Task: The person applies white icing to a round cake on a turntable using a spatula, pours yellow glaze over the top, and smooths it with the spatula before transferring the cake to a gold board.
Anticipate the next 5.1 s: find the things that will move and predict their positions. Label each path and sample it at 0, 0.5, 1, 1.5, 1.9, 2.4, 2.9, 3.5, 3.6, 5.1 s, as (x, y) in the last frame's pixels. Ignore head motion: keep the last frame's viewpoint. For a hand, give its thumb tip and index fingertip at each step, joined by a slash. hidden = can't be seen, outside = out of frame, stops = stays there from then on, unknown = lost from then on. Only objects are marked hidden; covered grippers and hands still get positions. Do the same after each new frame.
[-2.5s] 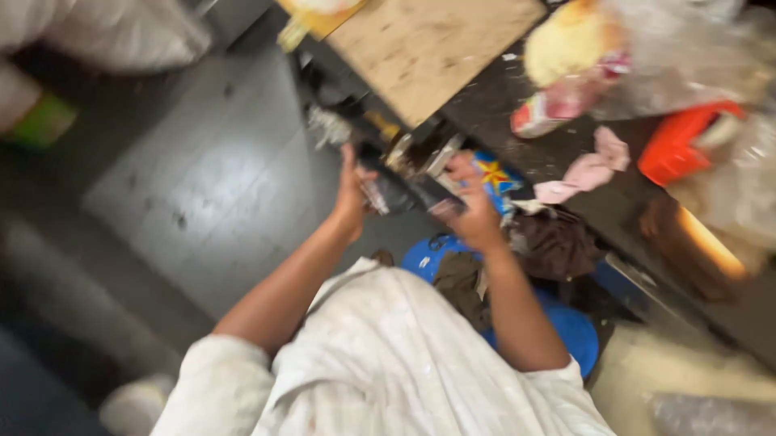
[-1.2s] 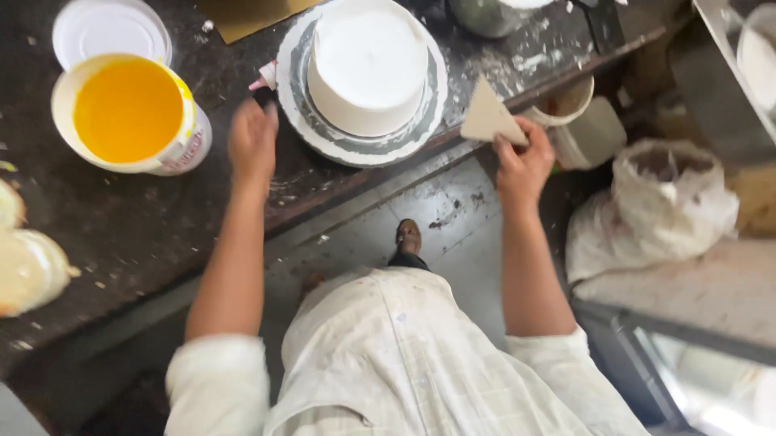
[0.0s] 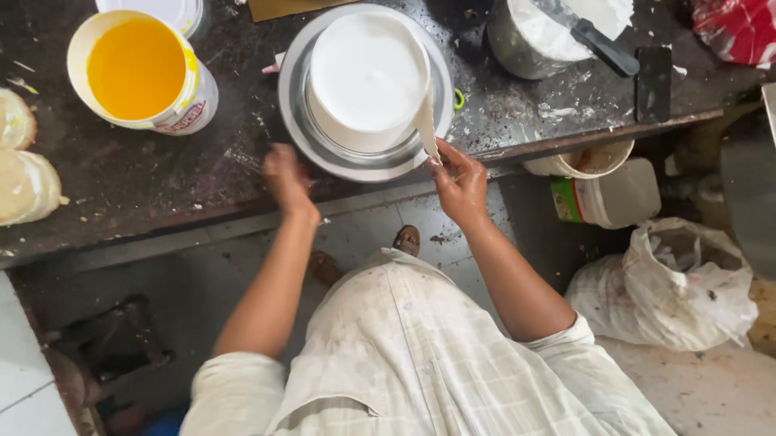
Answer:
white triangular icing scraper: (427, 127) (418, 139) (416, 142) (417, 149) (418, 149) (424, 151) (425, 151) (448, 163) (508, 120) (446, 64)
round white iced cake: (367, 79) (367, 81) (367, 80) (365, 85) (370, 84) (368, 92) (362, 94) (354, 96) (346, 94) (368, 85)
left hand: (313, 164)/(321, 164) (393, 224)/(398, 228) (344, 162)/(352, 167) (361, 196)/(365, 204) (394, 215)/(403, 216) (337, 179)/(344, 179) (386, 207)/(396, 206) (365, 215)/(367, 210) (348, 242)/(347, 237) unknown
right hand: (431, 162)/(435, 139) (423, 175)/(427, 153) (417, 180)/(423, 153) (415, 185)/(423, 159) (418, 185)/(424, 158) (424, 188)/(429, 158) (429, 184)/(431, 156) (475, 185)/(469, 167) (535, 155)/(533, 131) (561, 30)/(570, 7)

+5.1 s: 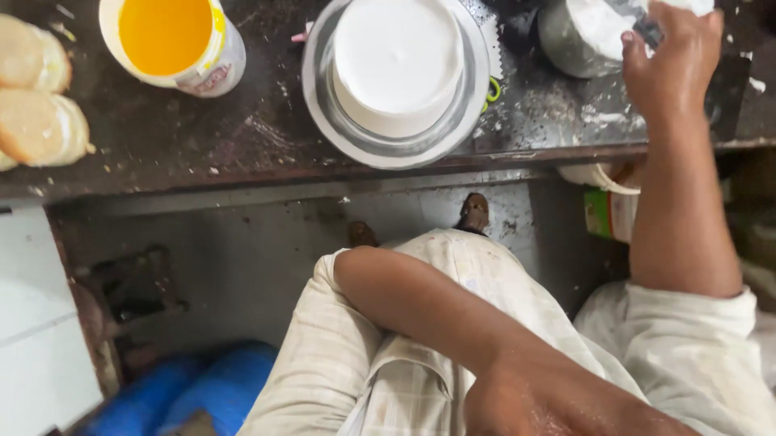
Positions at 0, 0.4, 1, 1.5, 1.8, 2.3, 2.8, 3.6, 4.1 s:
round metal cake turntable: (395, 79) (395, 79) (395, 79) (395, 79) (395, 79) (395, 79) (395, 79) (395, 79) (403, 93)
round white iced cake: (398, 61) (398, 61) (398, 61) (398, 61) (398, 61) (398, 61) (398, 61) (398, 61) (407, 76)
long icing spatula with black handle: (640, 22) (607, 3) (700, 3) (651, 139) (627, 86) (675, 51) (662, 69) (588, 47) (564, 73)
right hand: (631, 34)/(647, 9) (605, 30)/outside (647, 63)/(638, 59) (703, 32)/(709, 18) (614, 104)/(615, 79) (644, 102)/(652, 64) (612, 122)/(611, 118) (567, 111)/(577, 79) (581, 96)/(558, 90)

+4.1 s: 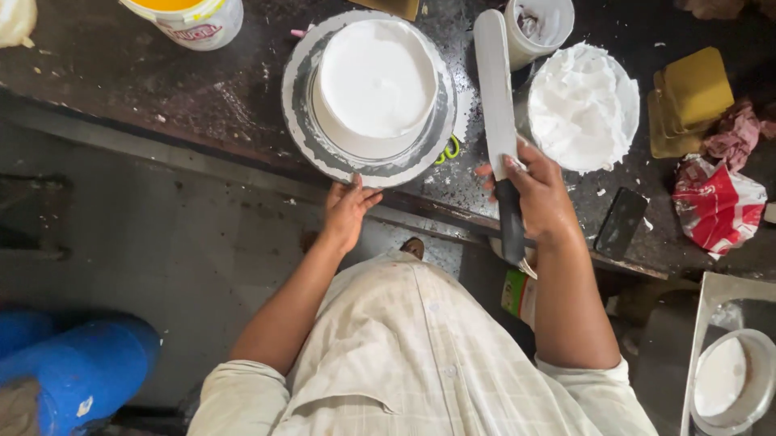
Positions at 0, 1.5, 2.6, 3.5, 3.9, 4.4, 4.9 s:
long icing spatula with black handle: (501, 133) (520, 157) (441, 78) (502, 145) (476, 91) (420, 99) (547, 196)
left hand: (358, 178)/(363, 178) (454, 217)/(448, 211) (327, 172)/(329, 175) (431, 211)/(417, 225) (409, 207)/(409, 191) (344, 177)/(348, 177) (467, 231)/(458, 208)
right hand: (507, 156)/(493, 147) (619, 161)/(624, 160) (463, 136)/(470, 120) (546, 157)/(545, 144) (475, 155)/(484, 146) (442, 144)/(450, 131) (477, 158)/(479, 152)

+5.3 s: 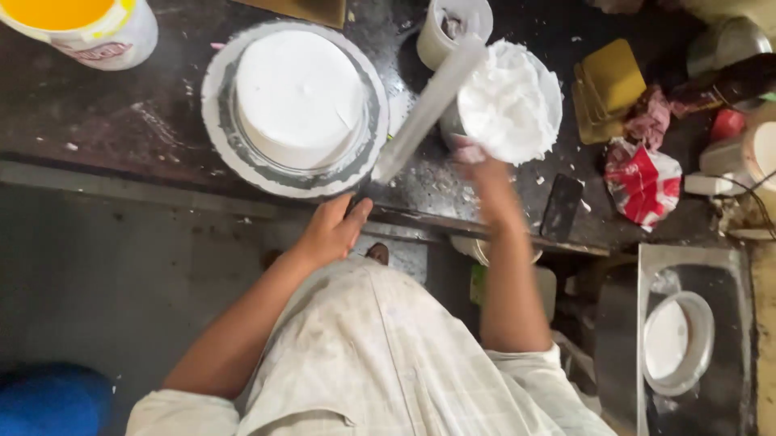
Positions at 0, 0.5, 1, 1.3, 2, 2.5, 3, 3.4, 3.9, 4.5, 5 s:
round metal cake turntable: (295, 110) (304, 110) (300, 112) (297, 109) (297, 109) (303, 109) (300, 113) (299, 107) (299, 107) (307, 105) (310, 112)
long icing spatula with black handle: (415, 127) (413, 113) (357, 111) (366, 112) (405, 124) (410, 113) (346, 109) (357, 121) (410, 133) (406, 101) (351, 103)
left hand: (371, 204)/(371, 214) (267, 170)/(271, 167) (264, 177)/(266, 177) (354, 233)/(360, 209) (363, 204)/(359, 220) (252, 172)/(258, 177) (285, 191)/(284, 191) (345, 218)/(366, 205) (361, 210)/(358, 217) (273, 174)/(269, 172) (281, 183)/(275, 183)
right hand: (465, 156)/(457, 140) (424, 163)/(428, 152) (382, 157)/(387, 149) (367, 136)/(362, 135) (462, 159)/(457, 138) (419, 157)/(427, 149) (364, 146)/(374, 142) (366, 159)/(367, 147) (502, 149)/(503, 131) (418, 156)/(423, 142) (374, 151)/(382, 142)

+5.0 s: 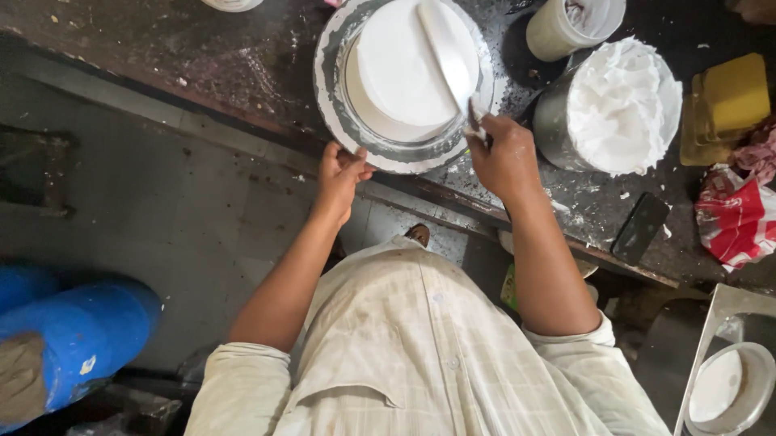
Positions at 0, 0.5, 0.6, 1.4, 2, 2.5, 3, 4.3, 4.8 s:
long icing spatula with black handle: (458, 82) (489, 122) (563, 197) (524, 94) (477, 86) (446, 109) (574, 155) (562, 125) (464, 101)
white tub of yellow glaze: (233, 4) (233, 4) (233, 4) (233, 4) (233, 4) (233, 4) (233, 4) (233, 4) outside
left hand: (364, 151)/(357, 149) (445, 199)/(457, 213) (482, 234)/(468, 231) (328, 108)/(284, 96) (374, 157)/(366, 151) (443, 214)/(448, 199) (487, 220)/(481, 210) (493, 205)/(479, 203) outside
right hand: (470, 137)/(479, 129) (492, 158)/(495, 156) (533, 153)/(533, 147) (517, 165)/(527, 145) (485, 144)/(493, 136) (440, 161)/(431, 146) (621, 171)/(634, 160) (576, 170)/(567, 140) (483, 127)/(452, 128)

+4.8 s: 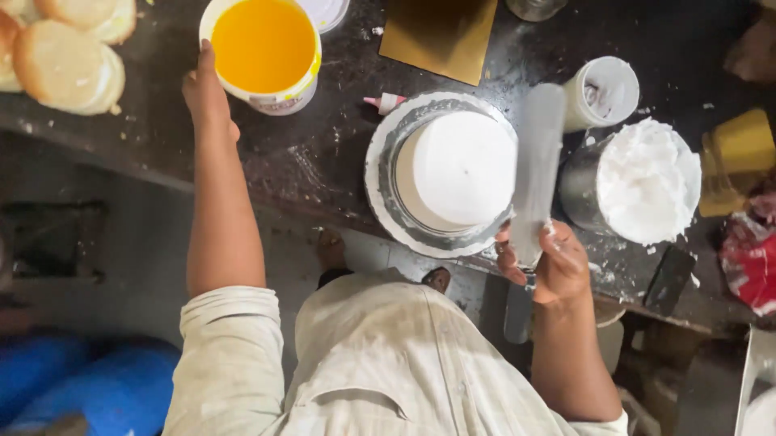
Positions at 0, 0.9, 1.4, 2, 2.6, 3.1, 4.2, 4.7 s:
long icing spatula with black handle: (530, 208) (523, 159) (550, 139) (531, 157) (515, 205) (518, 197) (509, 198) (502, 200)
white tub of yellow glaze: (263, 51) (362, 25) (466, 43) (500, 55) (470, 30) (280, 40) (226, 83) (226, 83)
left hand: (202, 40)/(194, 59) (300, 13)/outside (407, 9)/(418, 2) (444, 12)/(434, 12) outside (231, 42)/(230, 34) (340, 177)/(372, 185) (331, 183)/(363, 181)
right hand: (552, 234)/(519, 232) (527, 206)/(533, 198) (550, 189)/(557, 180) (535, 212)/(539, 193) (527, 251)/(532, 239) (519, 242)/(528, 235) (523, 241)/(524, 230) (519, 241)/(520, 237)

